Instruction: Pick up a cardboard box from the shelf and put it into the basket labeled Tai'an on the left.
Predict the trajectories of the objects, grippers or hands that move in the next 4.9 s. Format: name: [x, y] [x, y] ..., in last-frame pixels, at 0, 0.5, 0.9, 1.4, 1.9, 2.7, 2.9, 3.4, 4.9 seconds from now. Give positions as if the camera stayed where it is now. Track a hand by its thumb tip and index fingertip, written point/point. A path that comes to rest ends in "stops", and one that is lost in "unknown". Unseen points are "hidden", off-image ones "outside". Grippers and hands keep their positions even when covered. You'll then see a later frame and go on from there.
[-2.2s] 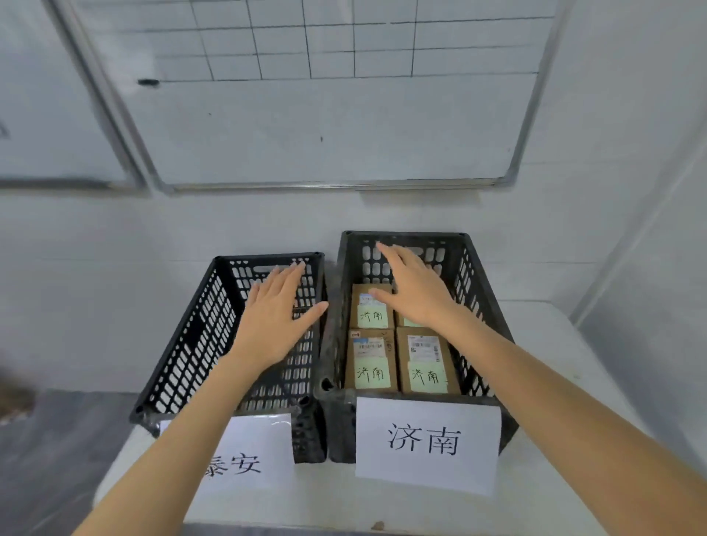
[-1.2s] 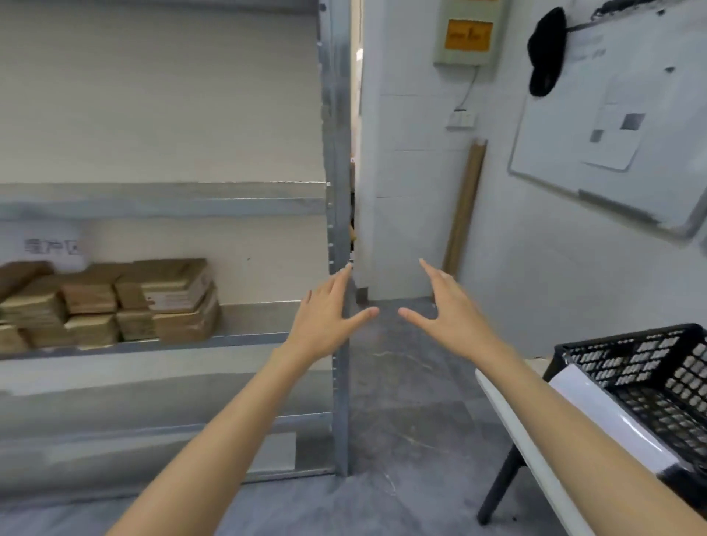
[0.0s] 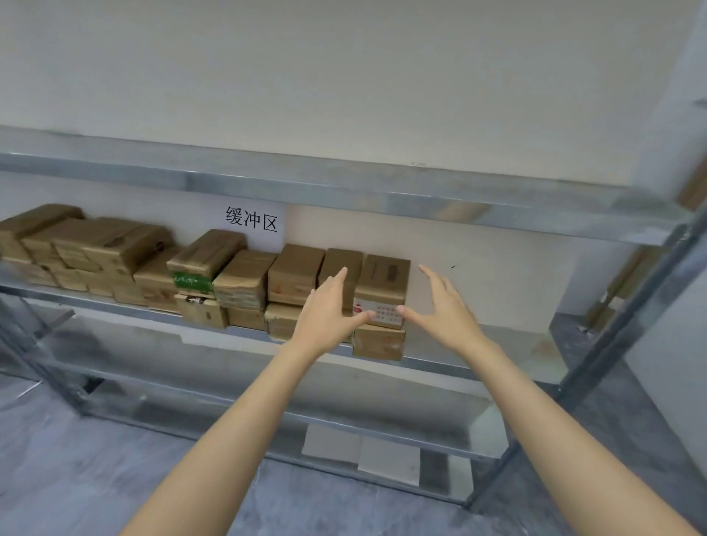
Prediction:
small cardboard box with green Tai'an note: [381, 290] [381, 290] [382, 286] [402, 292] [584, 349] hidden hidden hidden outside
left hand: [375, 310]/[343, 263] [378, 302]/[358, 262] [375, 304]/[357, 269] [392, 320]/[383, 280] [560, 377]/[541, 309] unknown
right hand: [396, 306]/[422, 261] [385, 308]/[405, 265] [385, 315]/[402, 270] [404, 332]/[430, 271] [537, 410]/[663, 315] unknown

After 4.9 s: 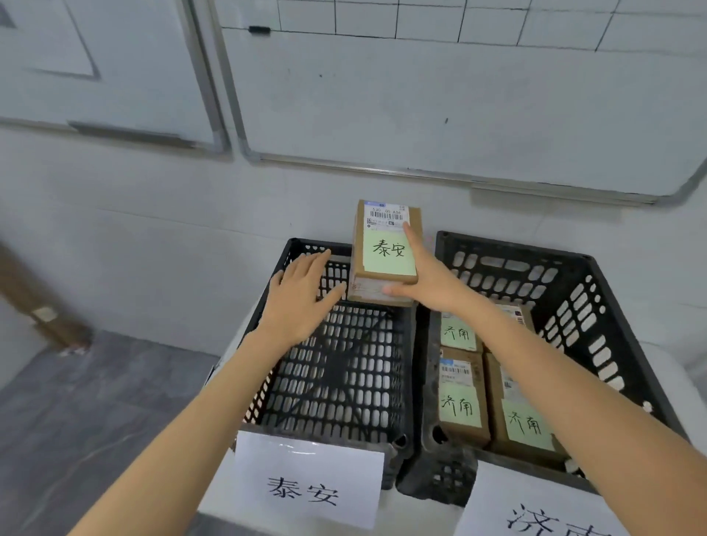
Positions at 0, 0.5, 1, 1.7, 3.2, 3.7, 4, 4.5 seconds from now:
small cardboard box with green Tai'an note: [386, 252] [324, 295] [314, 303] [314, 309] stops
left hand: [341, 280]/[327, 246] [282, 271]/[268, 244] [287, 270]/[278, 245] [285, 262]/[274, 235] unknown
right hand: [379, 291]/[402, 220] [318, 324]/[335, 273] [309, 333]/[322, 290] [321, 303]/[325, 287] unknown

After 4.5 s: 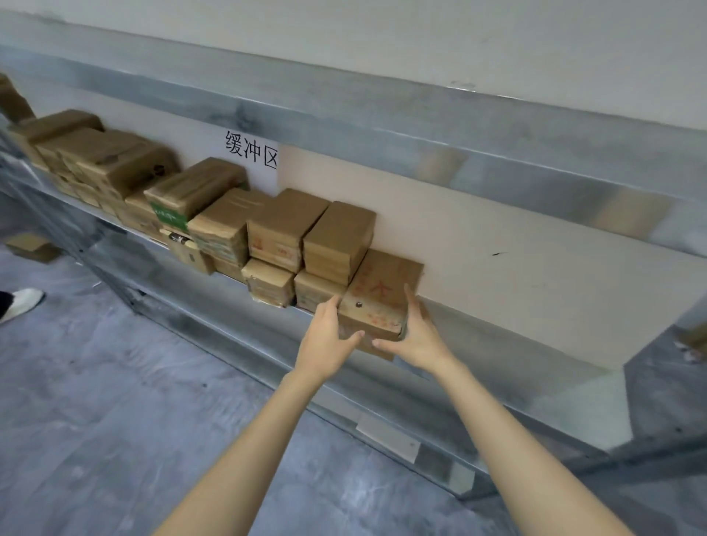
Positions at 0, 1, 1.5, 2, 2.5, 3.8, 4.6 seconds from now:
cardboard box with red print and yellow Tai'an note: [380, 301] [392, 302] [439, 317] outside hidden hidden hidden
left hand: [365, 329]/[337, 293] [385, 335]/[360, 294] [420, 344]/[380, 281] outside unknown
right hand: [369, 342]/[407, 282] [389, 346]/[420, 283] [406, 362]/[517, 309] outside unknown

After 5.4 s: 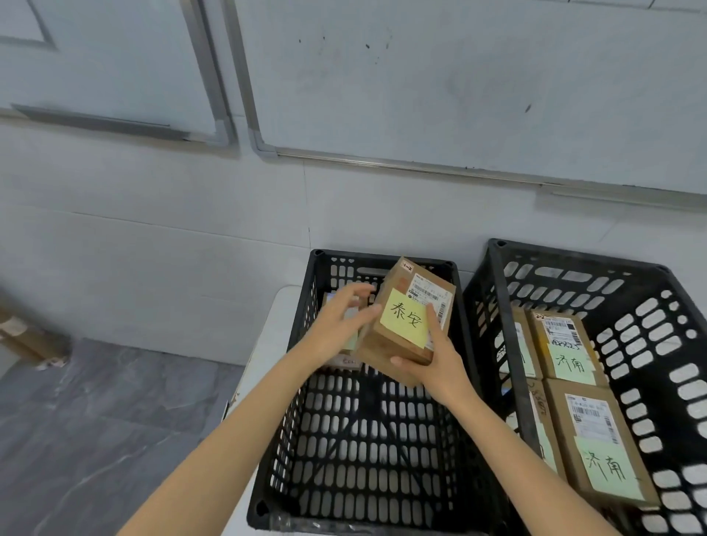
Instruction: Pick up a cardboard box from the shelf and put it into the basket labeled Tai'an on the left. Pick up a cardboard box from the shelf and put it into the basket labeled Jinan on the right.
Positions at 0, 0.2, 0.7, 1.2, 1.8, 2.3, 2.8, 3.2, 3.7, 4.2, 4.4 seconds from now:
cardboard box with red print and yellow Tai'an note: [405, 320] [388, 363] [333, 417] [332, 398] [336, 409] stops
left hand: [380, 307]/[378, 287] [332, 279]/[330, 264] [307, 289]/[310, 279] [301, 295]/[303, 286] [308, 312]/[307, 296] outside/[43, 488] unknown
right hand: [387, 359]/[431, 300] [380, 409]/[407, 338] [334, 467]/[343, 390] [339, 450]/[347, 385] [360, 387]/[356, 346] [283, 450]/[269, 340] unknown

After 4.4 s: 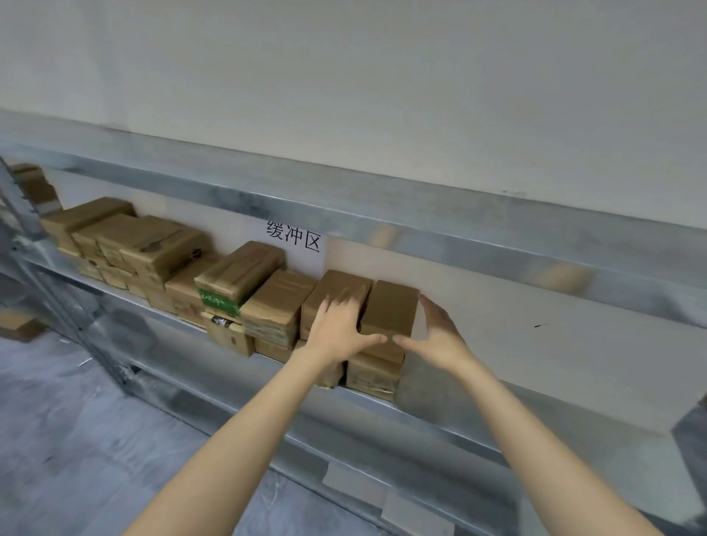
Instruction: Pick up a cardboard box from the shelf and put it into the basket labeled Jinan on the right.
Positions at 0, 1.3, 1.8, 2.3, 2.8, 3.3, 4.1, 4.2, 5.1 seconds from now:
plain cardboard box with green Jinan note: [388, 318] [441, 339] outside hidden hidden hidden hidden hidden hidden
left hand: [387, 333]/[361, 281] [425, 381]/[412, 298] outside unknown
right hand: [391, 337]/[420, 291] [417, 361]/[502, 317] outside unknown

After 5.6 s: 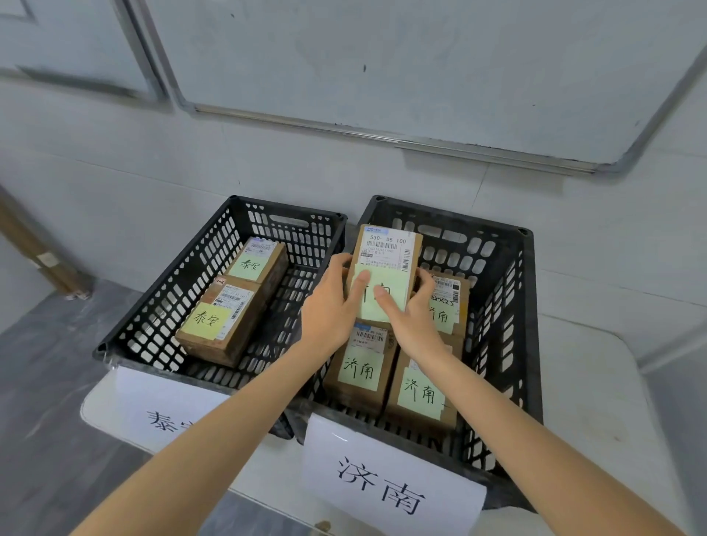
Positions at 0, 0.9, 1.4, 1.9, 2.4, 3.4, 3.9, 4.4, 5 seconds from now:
plain cardboard box with green Jinan note: [383, 274] [358, 369] [341, 383] [352, 390] [349, 391] [367, 397] [361, 402] [355, 402] [350, 399]
left hand: [362, 269]/[355, 257] [331, 293]/[334, 279] [324, 298]/[322, 269] [324, 300]/[325, 277] [331, 314]/[337, 296] [347, 407]/[370, 350] [336, 404]/[361, 364] [347, 377]/[359, 346] [327, 341]/[339, 307]
right hand: [378, 289]/[416, 265] [362, 386]/[360, 335] [343, 404]/[331, 356] [353, 390]/[341, 355] [351, 410]/[338, 364] [386, 434]/[363, 352] [384, 421]/[358, 365] [377, 414]/[348, 374] [386, 414]/[355, 385]

